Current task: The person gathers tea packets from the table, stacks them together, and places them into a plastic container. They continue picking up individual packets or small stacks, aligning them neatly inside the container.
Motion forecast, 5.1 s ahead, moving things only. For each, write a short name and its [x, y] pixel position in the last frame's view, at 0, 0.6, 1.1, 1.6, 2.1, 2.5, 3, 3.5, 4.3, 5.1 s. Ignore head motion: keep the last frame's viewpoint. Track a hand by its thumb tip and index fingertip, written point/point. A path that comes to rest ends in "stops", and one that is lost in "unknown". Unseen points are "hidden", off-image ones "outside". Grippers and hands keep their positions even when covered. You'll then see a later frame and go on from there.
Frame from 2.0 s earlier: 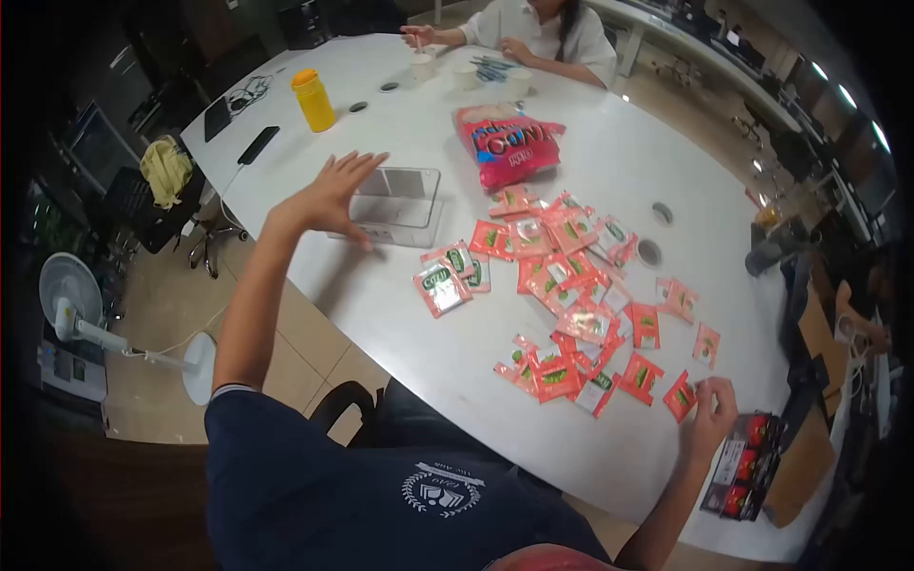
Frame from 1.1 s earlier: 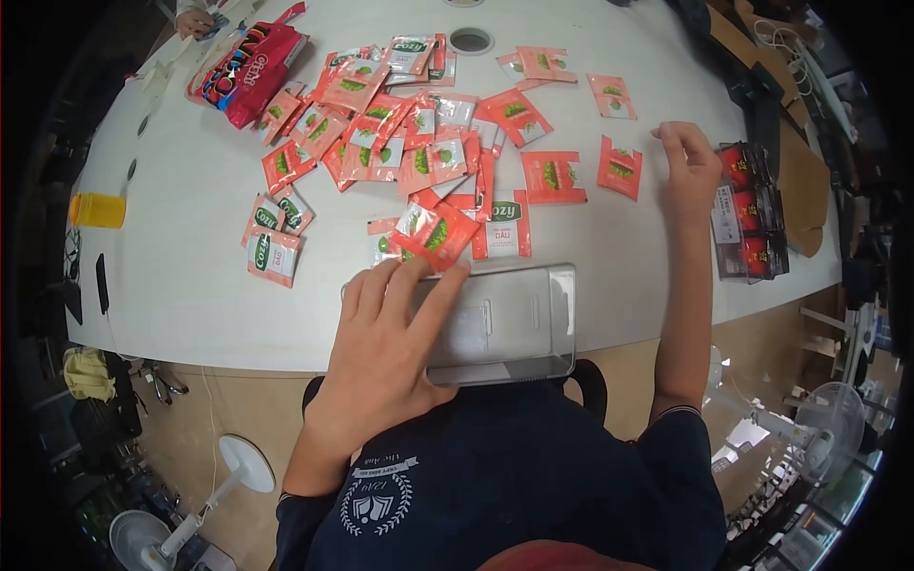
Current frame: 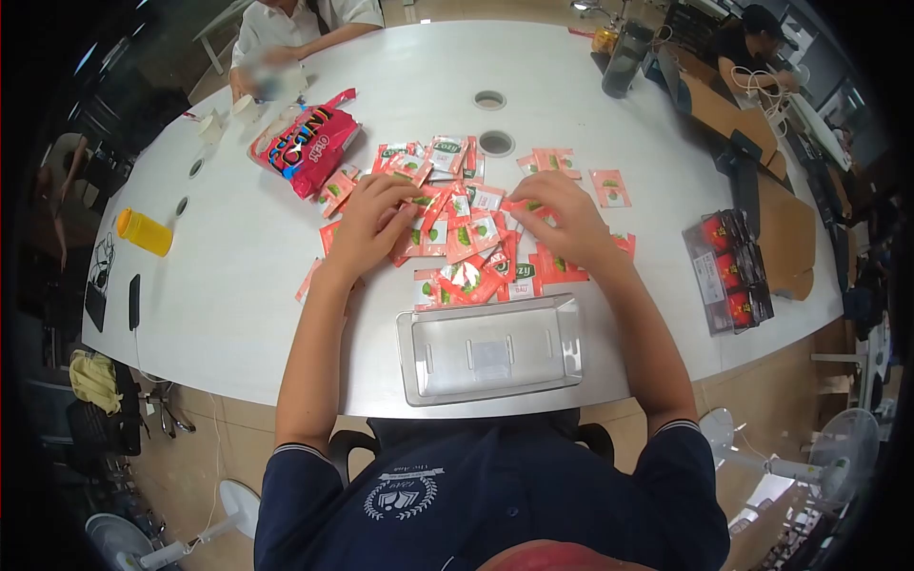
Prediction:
red Cozy tea packet: hidden hidden [417, 197] [403, 188] [403, 192] [373, 198] [354, 217] [378, 205] [364, 188] [338, 175]
left hand: [414, 215]/[417, 192] [419, 239]/[420, 201] [398, 198]/[395, 192] [380, 176]/[398, 190] [394, 189]/[396, 183] [374, 194]/[383, 178] [364, 195]/[372, 183] [396, 199]/[396, 184] [371, 175]/[370, 158] [355, 180]/[332, 157]

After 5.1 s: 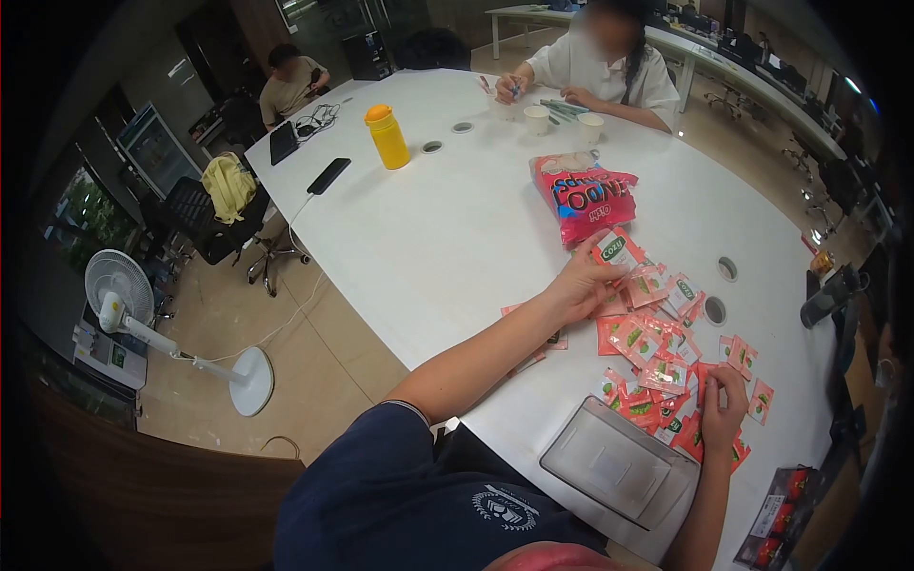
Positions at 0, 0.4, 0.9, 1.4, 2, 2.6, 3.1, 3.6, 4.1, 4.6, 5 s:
red Cozy tea packet: [617, 256] [634, 272] [659, 335] [608, 424] [601, 411] [626, 421] [609, 415] [615, 423] [612, 419] [610, 416] [608, 413]
red Cozy tea packet: [706, 380] [706, 380] [706, 380] [706, 380] [706, 380] [706, 380] [702, 379] [685, 412] [637, 429] [602, 410] [605, 416]
red Cozy tea packet: [691, 438] [691, 438] [691, 438] [691, 438] [691, 438] [691, 438] [691, 438] [691, 438] [691, 438] [691, 438] [712, 425]
left hand: [625, 269]/[609, 232] [640, 294]/[628, 224] [647, 341]/[678, 266] [583, 430]/[645, 378] [582, 421]/[624, 394] [589, 411]/[611, 401] [589, 419]/[615, 394] [665, 409]/[673, 389] [603, 401]/[608, 379] [584, 423]/[616, 395] [587, 414]/[609, 398]
right hand: [714, 381]/[714, 375] [713, 382]/[714, 373] [711, 381]/[724, 359] [617, 436]/[625, 429] [588, 430]/[616, 437] [617, 425]/[649, 404] [717, 403]/[725, 374] [699, 422]/[716, 394] [651, 443]/[662, 429] [599, 425]/[622, 429] [714, 428]/[731, 423]

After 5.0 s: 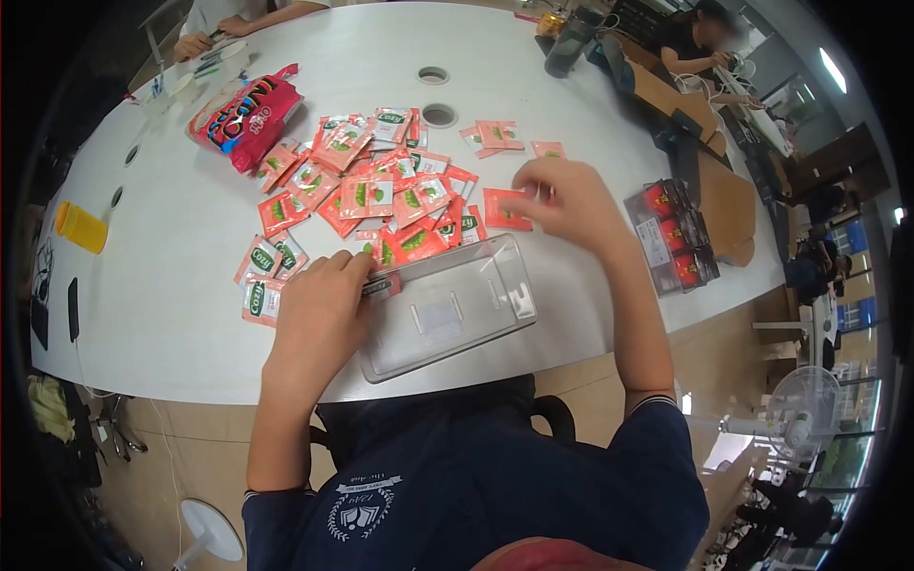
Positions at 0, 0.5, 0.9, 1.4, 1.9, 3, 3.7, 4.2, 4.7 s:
red Cozy tea packet: [508, 208] [518, 194] [417, 194] [367, 166] [404, 173] [399, 210] [370, 289] [385, 283] [387, 288]
red Cozy tea packet: [559, 218] [559, 218] [559, 218] [589, 196] [473, 148] [403, 217] [375, 295] [387, 290] [388, 293]
left hand: [363, 301]/[367, 270] [427, 241]/[408, 175] [420, 195]/[409, 164] [378, 175]/[357, 133] [401, 159]/[402, 125] [442, 220]/[408, 117] [360, 307]/[367, 242] [357, 308]/[369, 265] [355, 307]/[366, 269]
right hand: [508, 209]/[523, 193] [535, 186]/[523, 180] [554, 179]/[556, 155] [607, 206]/[597, 197] [498, 190]/[486, 191] [434, 194]/[429, 160] [391, 301]/[396, 287] [401, 307]/[375, 237] [414, 282]/[383, 217]

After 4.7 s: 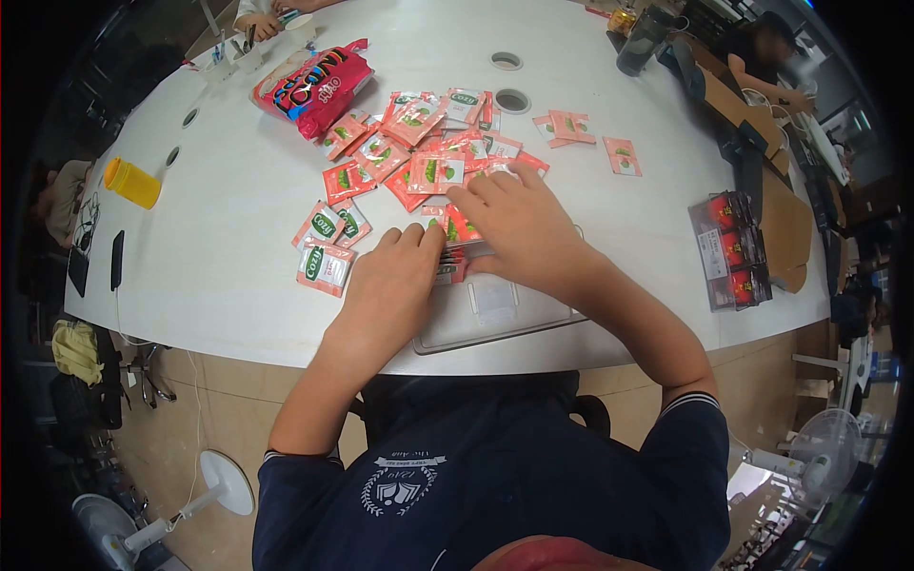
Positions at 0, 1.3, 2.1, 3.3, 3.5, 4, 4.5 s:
small stack of red tea packets: hidden [528, 182] [513, 182] [558, 129] [547, 54] [535, 36] [510, 49]
left hand: [416, 282]/[432, 244] [456, 288]/[446, 211] [469, 188]/[473, 159] [478, 156]/[483, 115] [525, 72]/[529, 47] [486, 64]/[478, 23] [449, 23]/[447, 30]
right hand: [478, 263]/[454, 194] [566, 162]/[573, 160] [512, 199]/[521, 190] [576, 120]/[571, 113] [584, 49]/[575, 40] [596, 48]/[587, 40] [584, 54]/[581, 54]

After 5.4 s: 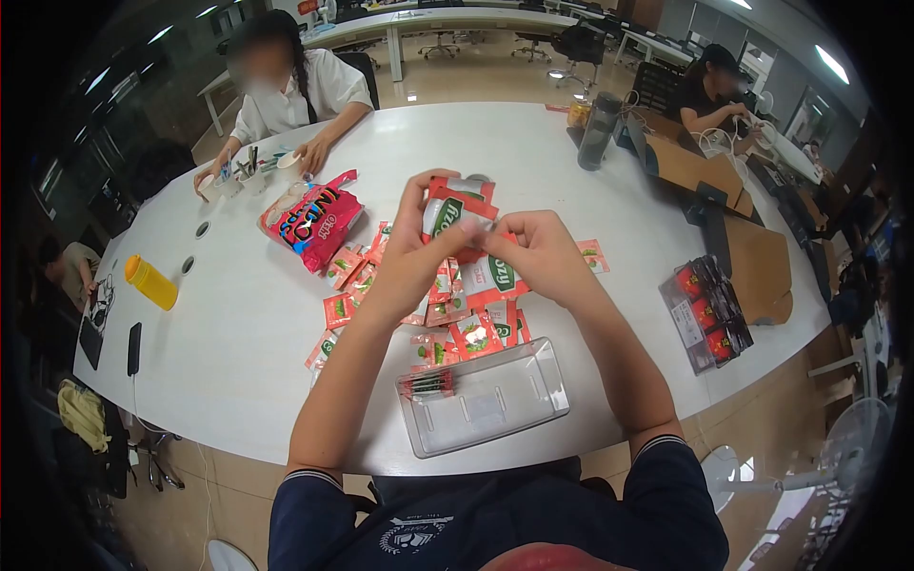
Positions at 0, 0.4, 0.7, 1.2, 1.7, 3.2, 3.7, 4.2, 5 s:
small stack of red tea packets: [464, 236] [463, 225] [493, 244] [491, 247] [486, 222] [391, 196] [413, 216] [422, 214] [458, 353]
red Cozy tea packet: hidden hidden hidden hidden hidden [500, 304] [478, 202] [440, 238] [465, 354]
left hand: [471, 221]/[448, 173] [466, 219]/[452, 189] [489, 258]/[484, 222] [497, 250]/[487, 212] [495, 240]/[478, 192] [407, 205]/[422, 171] [466, 236]/[422, 168] [430, 226]/[433, 168] [468, 399]/[451, 275]
right hand: [478, 240]/[491, 259] [477, 273]/[488, 267] [506, 256]/[521, 209] [508, 240]/[524, 224] [506, 237]/[521, 233] [510, 314]/[513, 298] [502, 214]/[498, 237] [462, 280]/[485, 292] [478, 356]/[462, 329]

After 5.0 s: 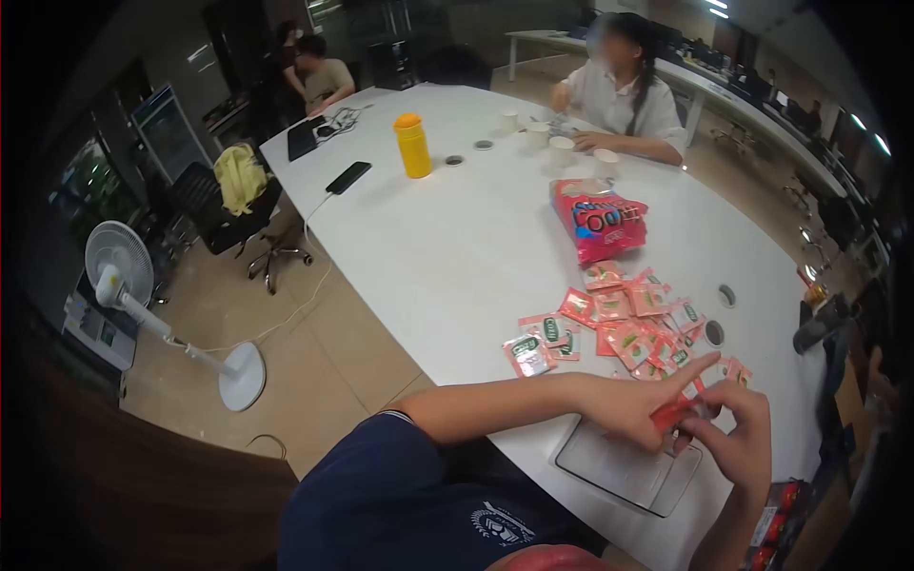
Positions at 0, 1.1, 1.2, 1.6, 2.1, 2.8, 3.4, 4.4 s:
small stack of red tea packets: [674, 417] hidden hidden [611, 419] [616, 412] [615, 419] [607, 416] [611, 425]
red Cozy tea packet: [677, 421] hidden hidden [608, 425] [613, 419] [611, 425] [602, 424] [604, 434]
left hand: [655, 453]/[706, 359] [580, 424]/[611, 387] [583, 421]/[609, 389] [582, 422]/[611, 388] [584, 419]/[611, 387] [584, 417]/[614, 383] [591, 426]/[631, 369] [589, 418]/[640, 390]
right hand: [684, 429]/[693, 403] [602, 426]/[608, 405] [602, 430]/[614, 402] [598, 440]/[624, 386] [598, 441]/[632, 382] [611, 467]/[640, 444] [593, 447]/[617, 441] [599, 449]/[625, 438]

